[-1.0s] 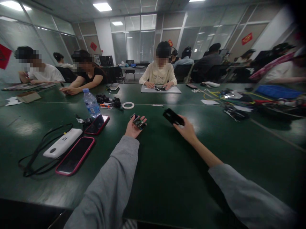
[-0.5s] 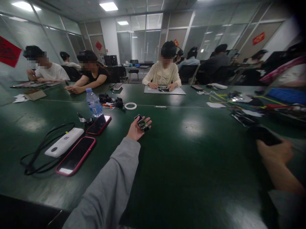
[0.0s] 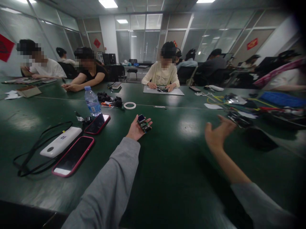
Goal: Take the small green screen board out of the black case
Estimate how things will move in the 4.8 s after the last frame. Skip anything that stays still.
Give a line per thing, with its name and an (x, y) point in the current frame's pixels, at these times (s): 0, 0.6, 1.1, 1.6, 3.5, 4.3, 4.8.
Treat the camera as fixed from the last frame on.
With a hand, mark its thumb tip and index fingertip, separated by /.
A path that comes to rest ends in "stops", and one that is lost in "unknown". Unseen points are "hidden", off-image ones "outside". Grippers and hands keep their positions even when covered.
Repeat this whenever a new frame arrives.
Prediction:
small green screen board: (144, 124) (142, 121) (145, 121) (152, 120) hidden hidden hidden
left hand: (138, 116)/(146, 118) (136, 116)/(145, 118) (137, 116)/(144, 119) (140, 116)/(150, 117) (144, 119)/(149, 118) stops
right hand: (208, 123)/(219, 117) (148, 128)/(144, 120) (153, 126)/(148, 119) (150, 127)/(155, 117) unknown

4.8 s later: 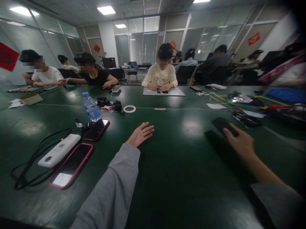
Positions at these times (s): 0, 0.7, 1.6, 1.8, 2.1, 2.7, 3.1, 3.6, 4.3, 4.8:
small green screen board: hidden (154, 128) (148, 129) (147, 128) (148, 128) (151, 126) stops
left hand: (144, 124)/(149, 123) (152, 133)/(149, 125) (146, 135)/(144, 127) (146, 134)/(143, 126) (147, 134)/(144, 126) (150, 130)/(148, 124) stops

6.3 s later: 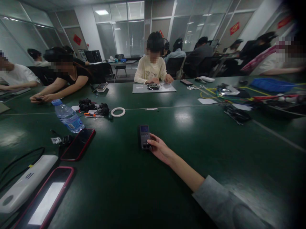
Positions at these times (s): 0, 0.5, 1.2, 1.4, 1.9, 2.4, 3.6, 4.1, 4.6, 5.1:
small green screen board: (145, 134) (143, 135) (142, 136) (141, 137) stops
black case: (145, 137) (143, 139) (142, 140) stops
right hand: (148, 142)/(147, 134) (148, 143)/(146, 133) (148, 146)/(146, 134) (147, 146)/(145, 134) (146, 147)/(145, 135) (145, 146)/(144, 134) (144, 147)/(144, 134) (144, 148)/(144, 134) (143, 147)/(143, 134) (139, 151)/(143, 134)

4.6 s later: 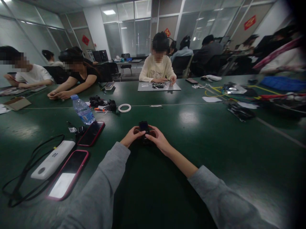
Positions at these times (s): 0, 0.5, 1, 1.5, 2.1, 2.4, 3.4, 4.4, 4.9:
small green screen board: (144, 129) (144, 127) (147, 127) (144, 129) (141, 130) (140, 131) (139, 132) (134, 131) (134, 132)
black case: (144, 132) (145, 130) (147, 130) (145, 132) (145, 132) (152, 129) (151, 128) (159, 126) (176, 123)
left hand: (144, 132)/(143, 128) (144, 130)/(142, 126) (139, 124)/(145, 127) (139, 124)/(148, 127) (137, 124)/(146, 126) (132, 124)/(143, 125) (131, 125)/(142, 124) (128, 124)/(138, 123) (129, 123)/(140, 123)
right hand: (148, 135)/(148, 126) (144, 138)/(148, 125) (146, 136)/(149, 125) (145, 137)/(149, 126) (145, 137)/(148, 127) (151, 132)/(157, 124) (156, 127)/(155, 122) (161, 130)/(165, 123) unknown

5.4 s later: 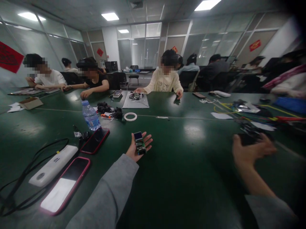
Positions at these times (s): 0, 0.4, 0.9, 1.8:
small green screen board: (140, 143) (140, 142) (146, 142) (148, 146)
left hand: (134, 134)/(145, 133) (134, 134)/(146, 133) (141, 134)/(148, 137) (144, 138)/(147, 137)

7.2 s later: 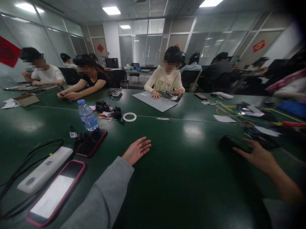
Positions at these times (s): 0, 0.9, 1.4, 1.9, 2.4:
small green screen board: (238, 143) (146, 145) stops
black case: (237, 145) (147, 147) (148, 147) (145, 144) (146, 145)
left hand: (141, 139)/(145, 137) (149, 148)/(142, 135) (148, 145)/(143, 135) (148, 144)/(142, 132) (144, 138)/(142, 131)
right hand: (227, 147)/(237, 139) (148, 154)/(151, 145) (146, 154)/(152, 143) (150, 148)/(151, 141) (149, 150)/(150, 141)

